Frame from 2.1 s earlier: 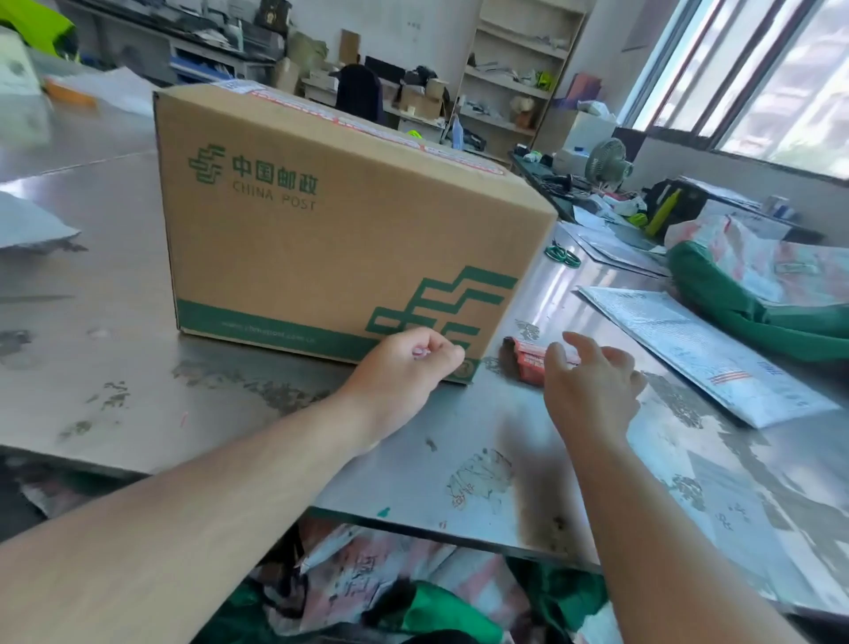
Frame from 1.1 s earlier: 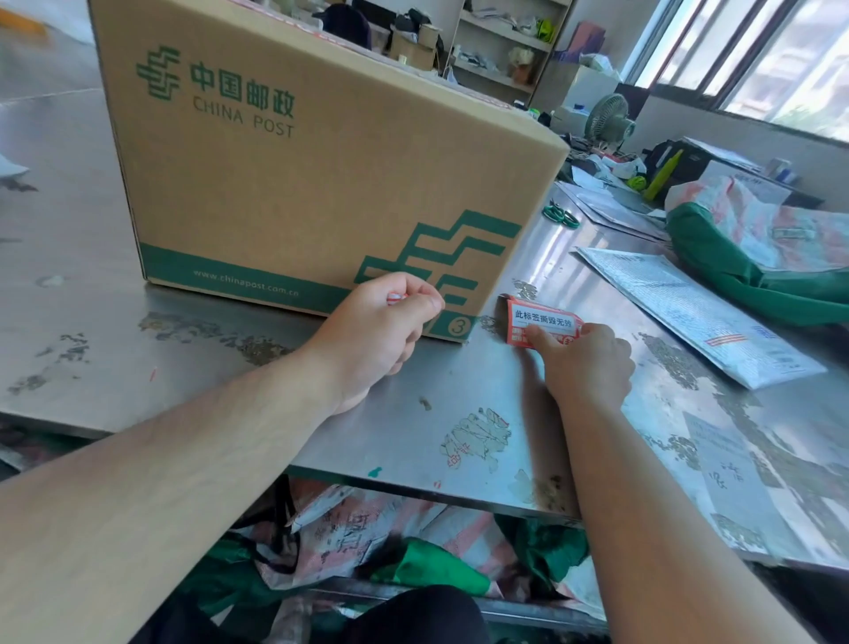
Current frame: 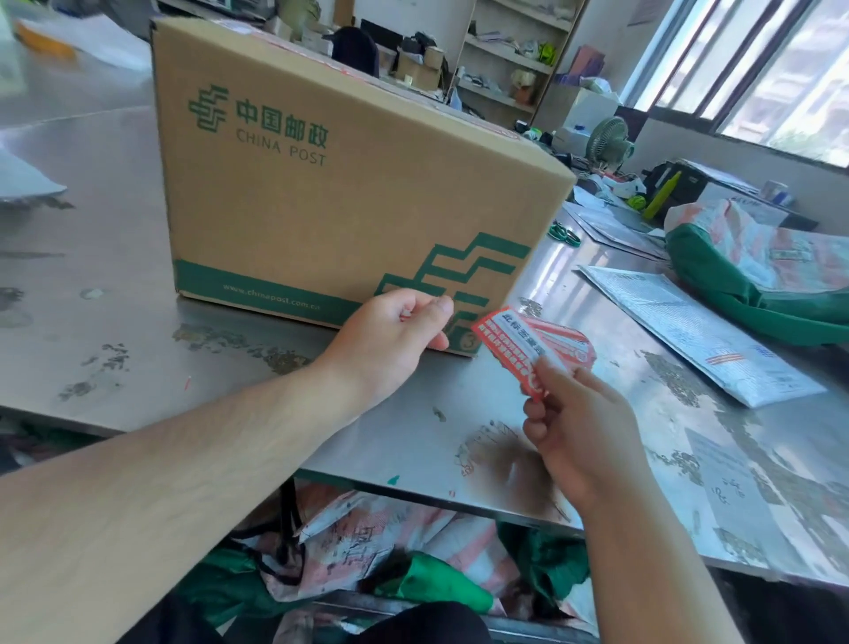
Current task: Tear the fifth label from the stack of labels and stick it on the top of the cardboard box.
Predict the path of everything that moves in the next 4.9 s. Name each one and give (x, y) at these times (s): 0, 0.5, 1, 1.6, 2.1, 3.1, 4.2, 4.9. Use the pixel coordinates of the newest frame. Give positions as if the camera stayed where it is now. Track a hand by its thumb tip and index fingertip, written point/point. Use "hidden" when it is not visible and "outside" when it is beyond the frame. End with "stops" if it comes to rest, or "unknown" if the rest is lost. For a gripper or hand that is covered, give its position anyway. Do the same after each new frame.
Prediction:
red and white sticker label: (521, 351) (373, 315) (377, 320) (374, 314) (371, 319) (337, 311) (333, 319) (332, 326)
crumpled label backing papers: hidden (289, 280) (297, 299) (298, 311) (278, 290) (270, 286) (269, 291) (272, 295)
left hand: (445, 299)/(449, 320) (340, 284)/(333, 305) (341, 303)/(323, 324) (354, 338)/(345, 318) (331, 297)/(319, 313) (321, 285)/(315, 308) (335, 298)/(323, 311) (331, 308)/(322, 315)
right hand: (533, 362)/(535, 369) (401, 318)/(398, 324) (407, 317)/(410, 318) (411, 314)/(419, 323) (410, 316)/(415, 321) (372, 335)/(347, 311) (374, 343)/(342, 311) (367, 349)/(336, 317)

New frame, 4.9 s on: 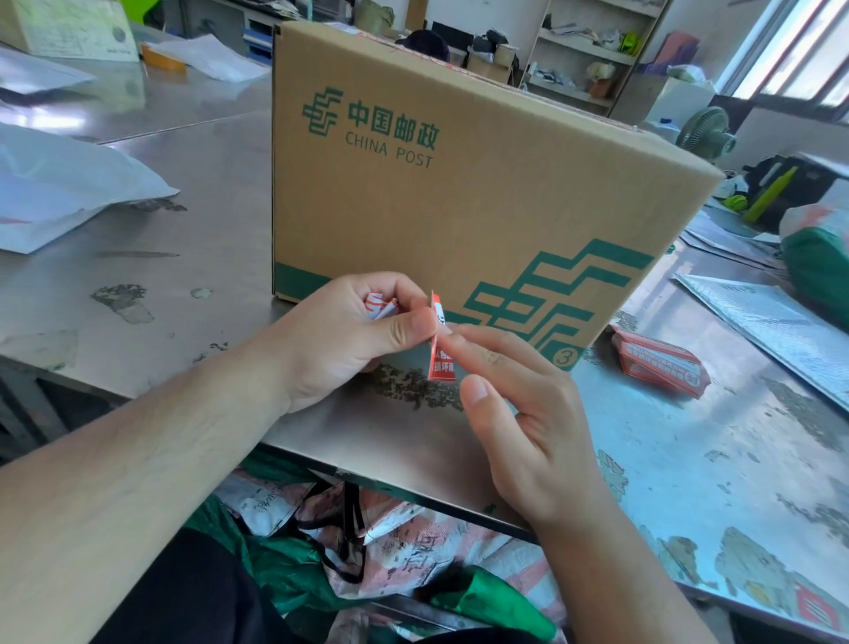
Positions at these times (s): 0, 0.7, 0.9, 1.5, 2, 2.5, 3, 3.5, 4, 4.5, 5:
red and white sticker label: (442, 341) (451, 336) (449, 337) (449, 339) (444, 342) (443, 343) (442, 340) (462, 376) (465, 375) (475, 345) (468, 363)
crumpled label backing papers: (379, 305) (376, 302) (378, 304) (384, 308) (388, 311) (391, 312) (390, 310) (409, 345) (410, 344) (378, 297) (402, 327)
left hand: (439, 321)/(427, 328) (431, 324)/(429, 326) (431, 326)/(431, 326) (436, 331)/(431, 334) (444, 331)/(441, 334) (437, 330)/(442, 334) (445, 333)/(441, 335) (458, 367)/(452, 365) (455, 368)/(454, 367) (424, 328)/(413, 324) (475, 323)/(429, 356)
right hand: (476, 368)/(440, 330) (492, 355)/(452, 326) (488, 356)/(450, 328) (485, 353)/(449, 315) (470, 353)/(432, 323) (471, 350)/(434, 337) (476, 355)/(431, 333) (510, 318)/(446, 360) (489, 332)/(461, 373) (511, 326)/(477, 352) (500, 328)/(473, 364)

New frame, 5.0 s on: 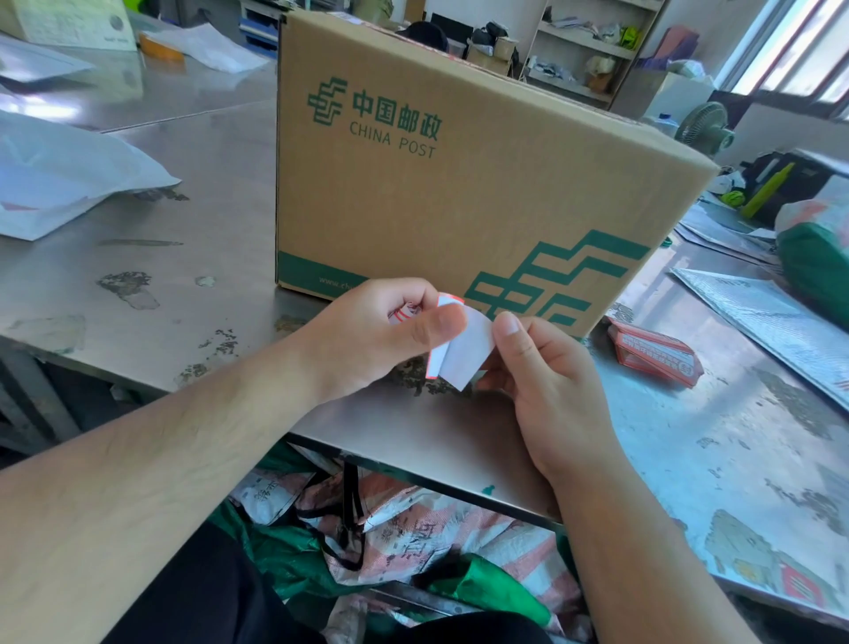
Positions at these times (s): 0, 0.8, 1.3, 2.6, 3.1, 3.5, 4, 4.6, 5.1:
red and white sticker label: (468, 349) (486, 330) (511, 328) (515, 291) (660, 173) (635, 148) (755, 3) (697, 83) (661, 118)
crumpled label backing papers: (405, 313) (365, 273) (376, 276) (362, 179) outside outside hidden hidden hidden
left hand: (476, 308)/(430, 342) (380, 297)/(413, 246) (426, 274)/(417, 250) (471, 202)/(450, 230) outside/(624, 25) (559, 47)/(559, 15) outside/(678, 5) (683, 41)/(646, 79) (640, 96)/(628, 107)
right hand: (499, 316)/(473, 351) (538, 314)/(521, 343) (554, 313)/(541, 347) (667, 215)/(531, 299) (647, 178)/(598, 268) (672, 105)/(683, 149) (772, 16)/(754, 38) (694, 93)/(705, 99) (653, 125)/(666, 143)

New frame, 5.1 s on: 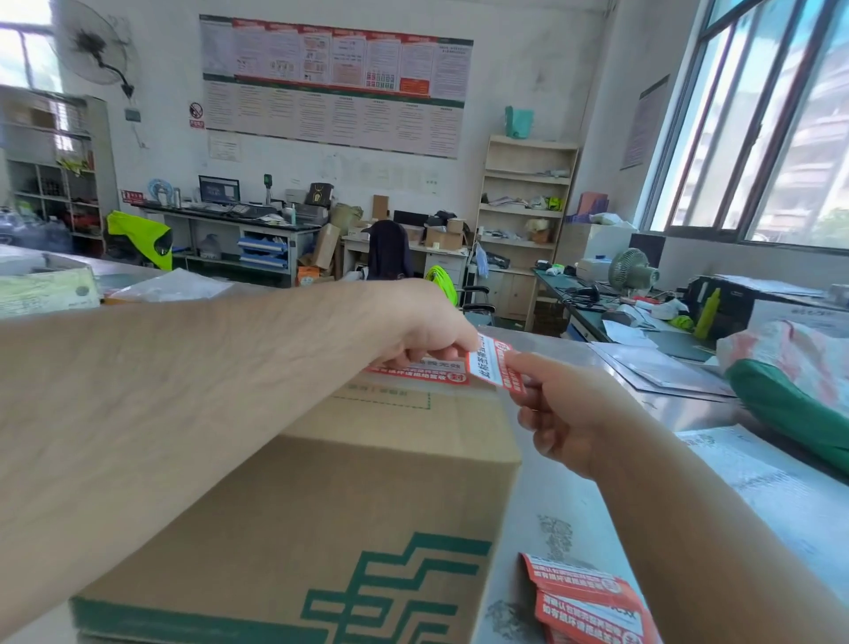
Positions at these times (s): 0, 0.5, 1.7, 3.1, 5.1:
red and white sticker label: (495, 363) (490, 375) (486, 367) (474, 376) (471, 371)
left hand: (469, 346)/(456, 362) (474, 357)/(453, 364) (459, 348)/(442, 362) (483, 346)/(415, 348) (475, 348)/(407, 348)
right hand: (497, 362)/(504, 388) (482, 380)/(495, 402) (473, 377)/(471, 400) (471, 378)/(460, 407) (471, 355)/(436, 383)

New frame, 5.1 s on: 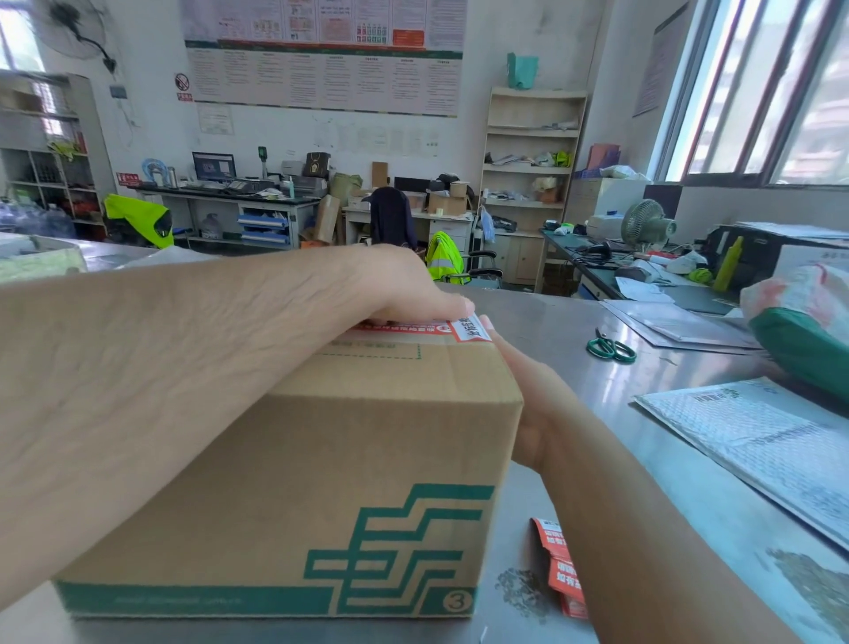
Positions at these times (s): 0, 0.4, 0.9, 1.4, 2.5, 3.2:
crumpled label backing papers: hidden hidden hidden (205, 321) outside outside
left hand: (475, 302)/(401, 307) (494, 322)/(414, 320) (452, 240)/(407, 269) (226, 262)/(270, 248) outside outside
right hand: (470, 309)/(434, 345) (480, 331)/(448, 356) (488, 328)/(458, 355) (482, 329)/(484, 372) outside outside

